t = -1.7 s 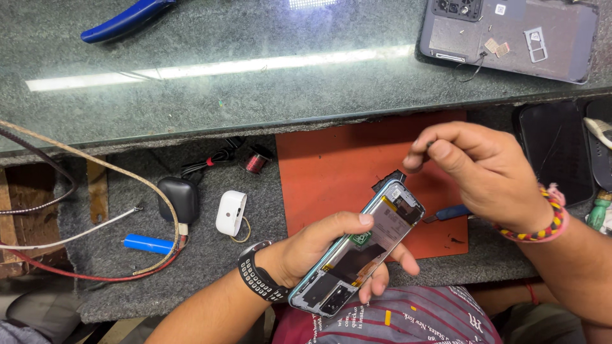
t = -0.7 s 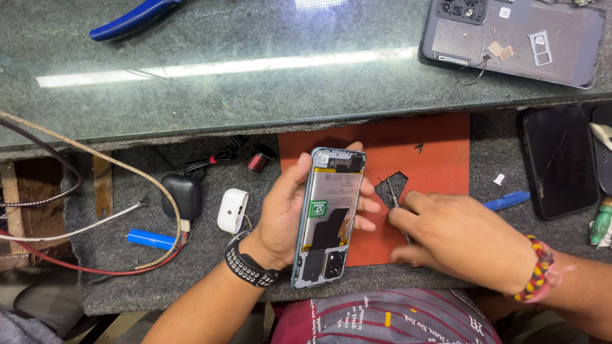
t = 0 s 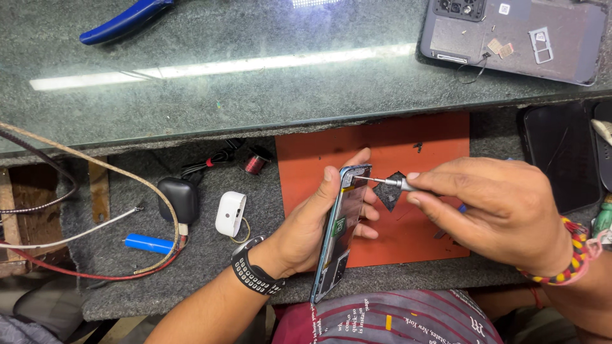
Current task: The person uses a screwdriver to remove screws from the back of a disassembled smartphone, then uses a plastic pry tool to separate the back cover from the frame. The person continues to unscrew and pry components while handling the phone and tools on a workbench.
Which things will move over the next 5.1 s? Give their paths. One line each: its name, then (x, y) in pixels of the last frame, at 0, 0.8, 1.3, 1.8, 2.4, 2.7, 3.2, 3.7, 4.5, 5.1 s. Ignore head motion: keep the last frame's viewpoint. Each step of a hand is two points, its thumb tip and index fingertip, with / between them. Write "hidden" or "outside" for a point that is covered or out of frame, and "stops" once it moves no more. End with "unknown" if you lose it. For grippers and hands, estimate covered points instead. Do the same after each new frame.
silver precision screwdriver with red cap: (406, 184) (423, 197) (422, 195) (426, 197) (423, 189) (422, 181) (420, 181) (418, 180) (419, 187) (412, 185)
left hand: (326, 169)/(365, 155) (354, 188)/(368, 161) (355, 185)/(369, 161) (356, 188)/(370, 161) (341, 177)/(371, 166) (330, 165)/(375, 179) (327, 164)/(375, 181) (328, 166)/(376, 180) (330, 167)/(376, 182) (334, 171)/(377, 180)
right hand: (418, 201)/(419, 178) (432, 218)/(416, 201) (425, 214)/(416, 174) (424, 222)/(419, 178) (438, 207)/(433, 189) (422, 198)/(428, 179) (421, 196)/(431, 179) (427, 196)/(427, 176) (419, 210)/(415, 175) (423, 206)/(420, 187)

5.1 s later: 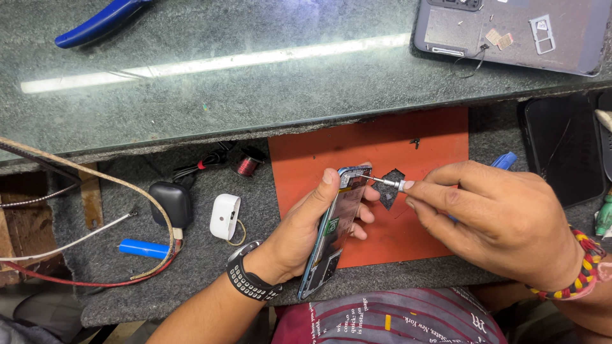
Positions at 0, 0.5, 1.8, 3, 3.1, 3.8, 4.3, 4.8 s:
opened blue smartphone with exposed battery: (334, 231) (334, 231) (335, 240) (341, 243) (340, 243) (344, 244) (338, 241) (330, 233)
silver precision screwdriver with red cap: (405, 185) (408, 187) hidden (405, 240) stops
left hand: (326, 171)/(372, 178) (327, 172)/(373, 179) (338, 185)/(366, 169) (355, 205)/(368, 170) (356, 206)/(367, 168) (365, 217)/(373, 171) (352, 202)/(365, 169) (323, 175)/(368, 180)
right hand: (417, 206)/(413, 187) (416, 202)/(416, 181) (372, 197)/(403, 189) (379, 194)/(407, 185) (378, 196)/(410, 188) (375, 193)/(414, 185) (462, 123)/(506, 119) (512, 83)/(534, 74)

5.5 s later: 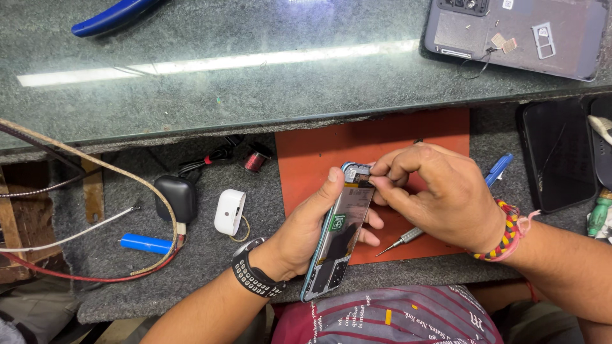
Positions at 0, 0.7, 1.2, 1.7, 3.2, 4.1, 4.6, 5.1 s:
opened blue smartphone with exposed battery: (338, 231) (341, 240) (351, 242) (353, 234) (376, 227) (369, 232) (369, 234) (360, 229)
left hand: (329, 169)/(380, 185) (359, 192)/(379, 168) (371, 207)/(383, 169) (360, 183)/(385, 168) (361, 208)/(398, 203) (377, 218)/(378, 181) (382, 238)/(378, 189) (357, 210)/(394, 216)
right hand: (374, 184)/(398, 174) (372, 191)/(413, 183) (385, 186)/(421, 175) (449, 143)/(498, 136) (424, 210)/(416, 181) (413, 213)/(410, 201) (412, 198)/(440, 182) (402, 204)/(428, 167)

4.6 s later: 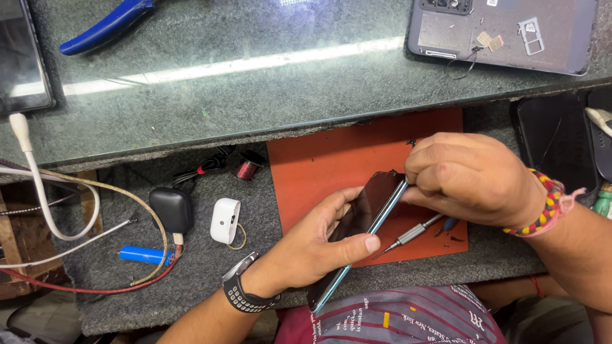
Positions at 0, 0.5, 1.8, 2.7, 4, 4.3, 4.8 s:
opened blue smartphone with exposed battery: (360, 239) (350, 234) (370, 281) (361, 289) (356, 278) (354, 274) (353, 271)
silver precision screwdriver with red cap: (413, 233) (413, 233) (413, 233) (413, 233) (402, 241) (420, 231) (427, 214)
left hand: (372, 243)/(370, 192) (346, 216)/(386, 219) (344, 268)/(370, 211) (319, 276)/(380, 216) (320, 262)/(368, 203) (317, 257)/(363, 197) (318, 248)/(354, 192)
right hand: (401, 201)/(427, 186) (392, 208)/(416, 170) (394, 226)/(419, 202) (407, 283)/(417, 273) (426, 263)/(408, 238) (432, 245)/(419, 222) (446, 241)/(437, 219)

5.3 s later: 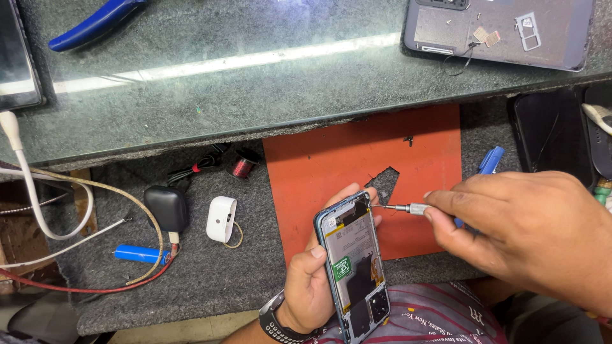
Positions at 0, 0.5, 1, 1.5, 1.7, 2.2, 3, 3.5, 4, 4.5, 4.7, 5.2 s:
opened blue smartphone with exposed battery: (353, 267) (356, 268) (355, 268) (355, 268) (355, 267) (355, 270) (360, 275) (351, 278) (351, 289) (324, 254) (350, 217) (392, 235)
silver precision screwdriver with red cap: (421, 209) (411, 211) (422, 211) (425, 210) (415, 207) (425, 188) (438, 200) (438, 200) (438, 200) (438, 200) hidden hidden
left hand: (318, 246)/(353, 188) (323, 246)/(356, 190) (321, 246)/(357, 190) (321, 244)/(357, 189) (321, 243)/(356, 189) (319, 239)/(360, 190) (322, 247)/(373, 200) (298, 234)/(360, 207) (298, 251)/(363, 227) (237, 247)/(277, 185) (234, 222)/(282, 166) (348, 209)/(412, 242)
right hand: (433, 223)/(434, 204) (428, 240)/(416, 202) (433, 242)/(417, 196) (427, 246)/(416, 188) (446, 232)/(423, 206) (430, 201)/(429, 183) (387, 227)/(404, 204) (399, 250)/(400, 243) (408, 295)/(409, 283) (384, 291)/(369, 247) (427, 216)/(421, 177) (436, 188)/(422, 160)

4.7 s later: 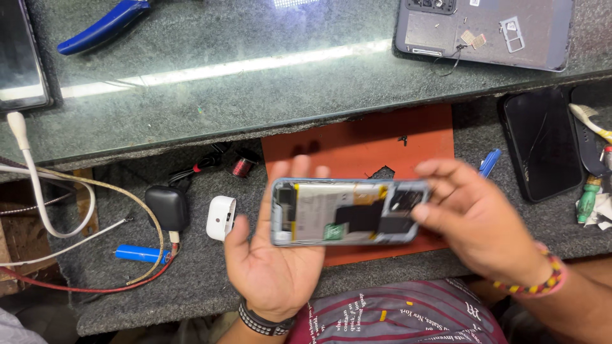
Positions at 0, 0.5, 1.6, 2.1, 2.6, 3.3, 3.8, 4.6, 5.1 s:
opened blue smartphone with exposed battery: (348, 212) (390, 230) (385, 228) (395, 227) (396, 228) (400, 227) (394, 232) (382, 231) (383, 228)
left hand: (236, 217)/(282, 163) (346, 205)/(409, 237) (340, 226)/(399, 232) (350, 240)/(408, 225) (352, 244)/(407, 227) (372, 236)/(404, 224) (371, 231)/(403, 229) (365, 217)/(399, 231) (363, 214)/(398, 232)
right hand: (424, 211)/(417, 173) (431, 183)/(417, 156) (427, 201)/(452, 177) (436, 209)/(472, 180) (438, 211)/(481, 181) (425, 239)/(459, 195) (403, 235)/(442, 202) (421, 223)/(424, 199) (406, 224)/(417, 196)

